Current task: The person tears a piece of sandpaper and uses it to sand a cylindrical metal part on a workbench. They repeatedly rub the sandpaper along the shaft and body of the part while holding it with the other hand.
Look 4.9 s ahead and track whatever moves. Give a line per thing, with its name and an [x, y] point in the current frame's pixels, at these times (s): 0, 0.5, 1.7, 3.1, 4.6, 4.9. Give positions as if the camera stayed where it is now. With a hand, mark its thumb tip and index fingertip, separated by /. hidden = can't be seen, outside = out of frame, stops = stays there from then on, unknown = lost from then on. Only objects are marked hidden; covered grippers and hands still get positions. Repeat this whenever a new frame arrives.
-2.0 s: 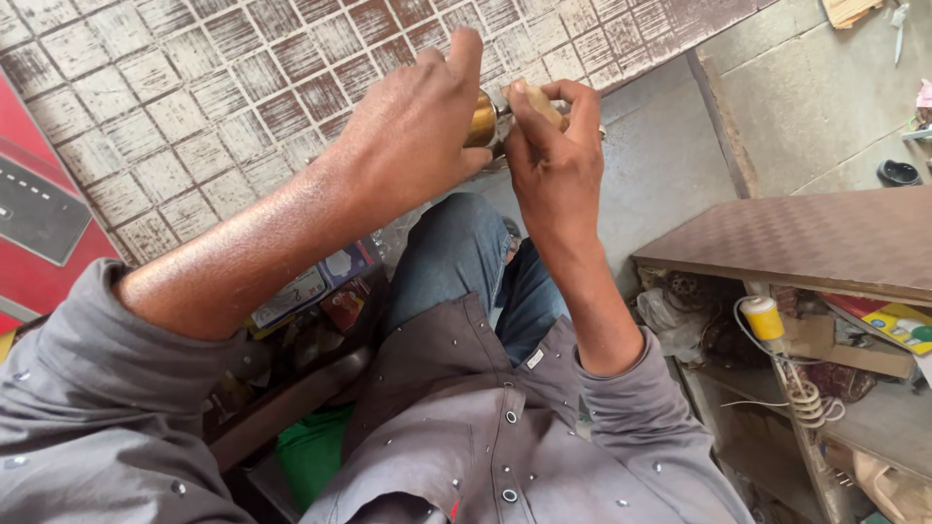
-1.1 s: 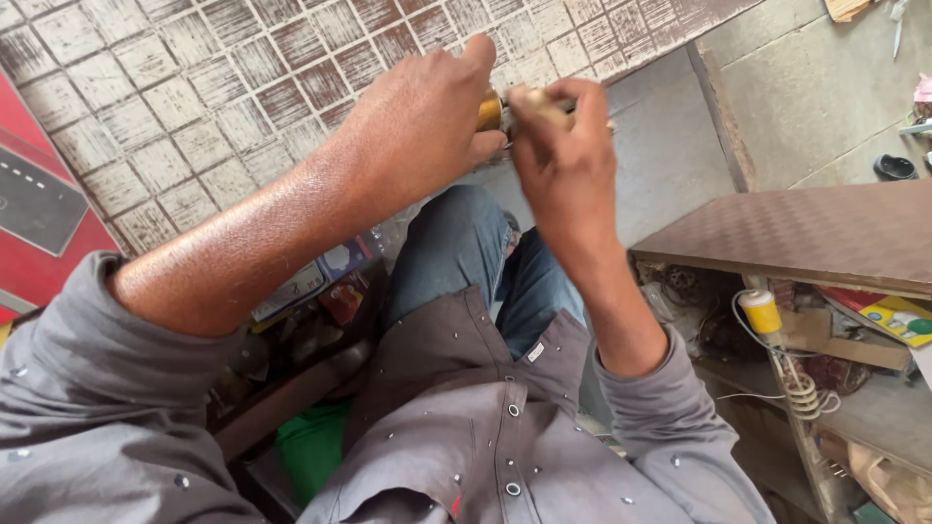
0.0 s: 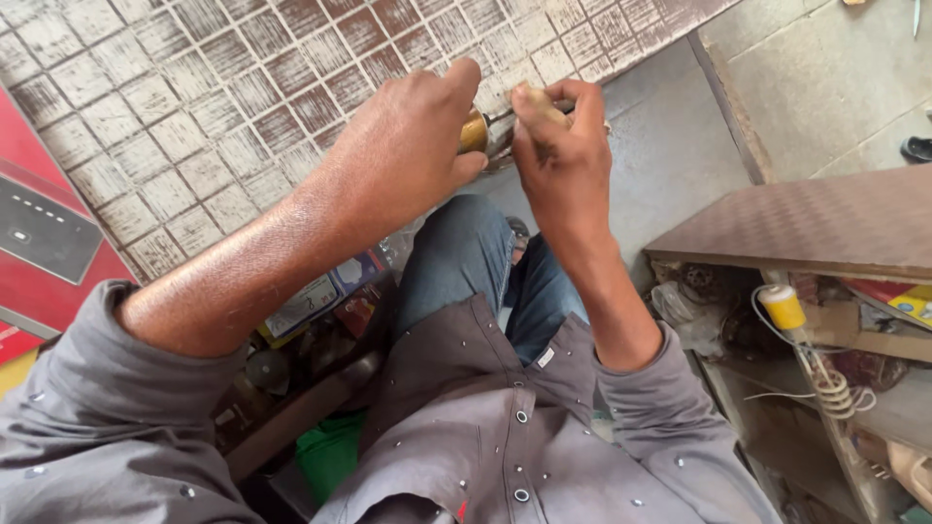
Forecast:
small tan piece of sandpaper: [542, 109] [541, 108] [526, 117] [531, 122] [528, 139] [532, 116]
left hand: [471, 158]/[449, 109] [472, 148]/[445, 115] [453, 159]/[447, 96] [476, 142]/[451, 106] [455, 143]/[478, 107] [459, 131]/[477, 89]

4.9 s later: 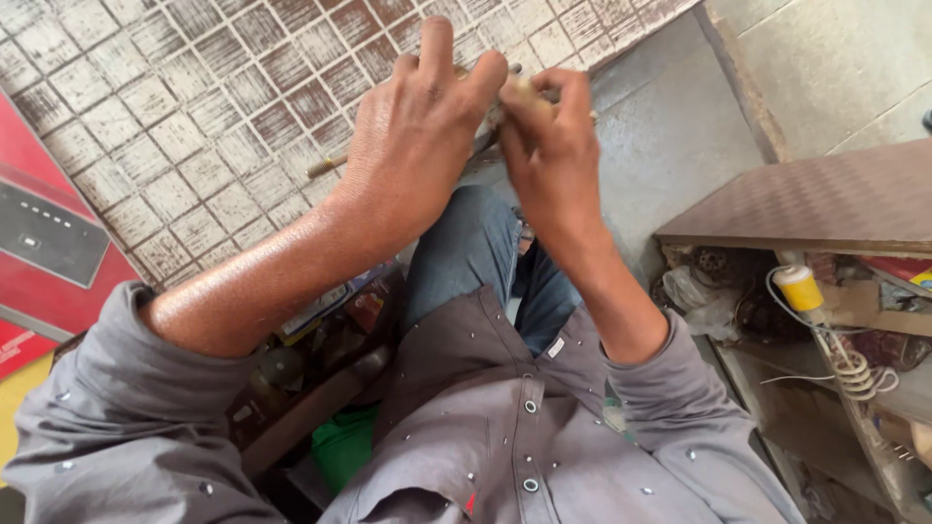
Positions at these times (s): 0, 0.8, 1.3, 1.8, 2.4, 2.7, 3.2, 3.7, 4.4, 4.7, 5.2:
brass-colored motor rotor with steel shaft: [475, 105] [476, 116] [482, 111] [478, 118] [481, 122] [480, 116] [482, 117] [489, 131] [491, 132] [492, 128] [460, 97]
small tan piece of sandpaper: [532, 100] [539, 87] [537, 90] [546, 93] [538, 108] [546, 84] [535, 120] [536, 110] [540, 112] [541, 115] [582, 141]
left hand: [457, 120]/[474, 75] [466, 144]/[456, 95] [489, 143]/[467, 83] [479, 139]/[459, 94] [468, 128]/[479, 83] [474, 128]/[478, 76] [481, 140]/[463, 101] [472, 146]/[479, 115] [466, 137]/[485, 108] [465, 135]/[487, 105] [489, 156]/[471, 20]
right hand: [508, 123]/[502, 83] [509, 112]/[498, 78] [516, 113]/[509, 76] [519, 115]/[510, 84] [519, 123]/[511, 85] [527, 115]/[516, 79] [514, 125]/[507, 92] [518, 121]/[509, 88] [526, 117]/[512, 88] [527, 137]/[515, 110] [588, 161]/[582, 131]

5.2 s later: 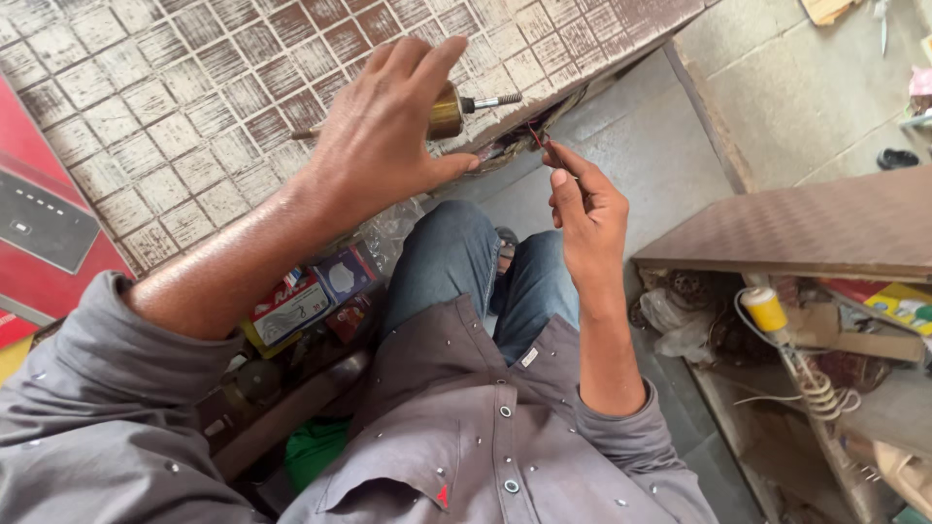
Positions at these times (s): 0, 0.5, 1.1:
small tan piece of sandpaper: [553, 157] [515, 147] [478, 127]
left hand: [466, 166]/[451, 43] [436, 160]/[412, 76] [444, 137]/[420, 81]
right hand: [558, 175]/[553, 149] [501, 157]/[502, 120] [450, 147]/[441, 102]

